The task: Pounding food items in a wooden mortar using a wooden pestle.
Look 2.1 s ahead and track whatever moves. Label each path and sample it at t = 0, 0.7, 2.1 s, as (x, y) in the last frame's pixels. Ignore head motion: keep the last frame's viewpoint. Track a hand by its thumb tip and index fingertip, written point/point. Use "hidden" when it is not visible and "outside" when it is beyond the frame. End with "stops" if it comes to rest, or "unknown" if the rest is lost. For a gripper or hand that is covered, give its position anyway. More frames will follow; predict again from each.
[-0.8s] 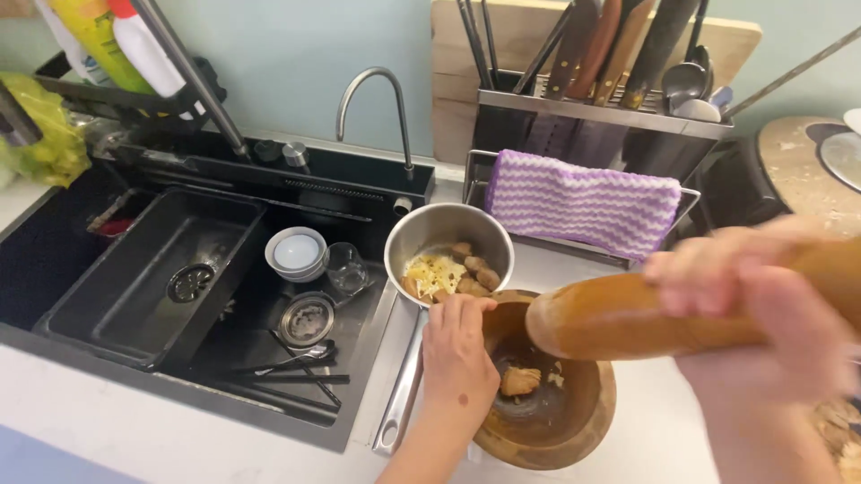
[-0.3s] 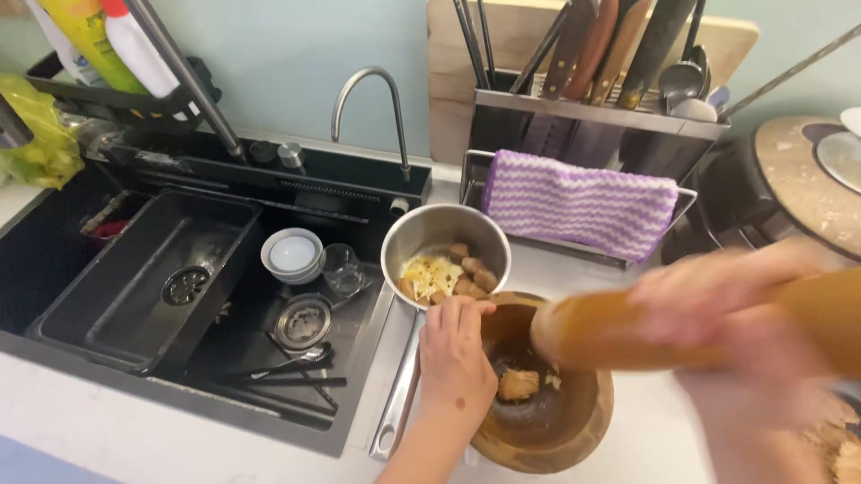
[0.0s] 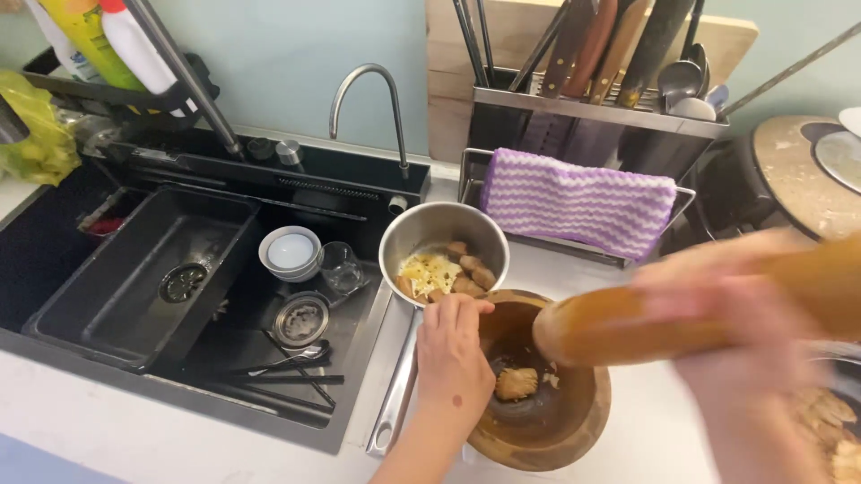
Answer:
wooden pestle: (706, 309) (589, 339) (617, 304)
right hand: (745, 287)/(718, 289) (569, 321)/(576, 317) (601, 290)/(604, 285)

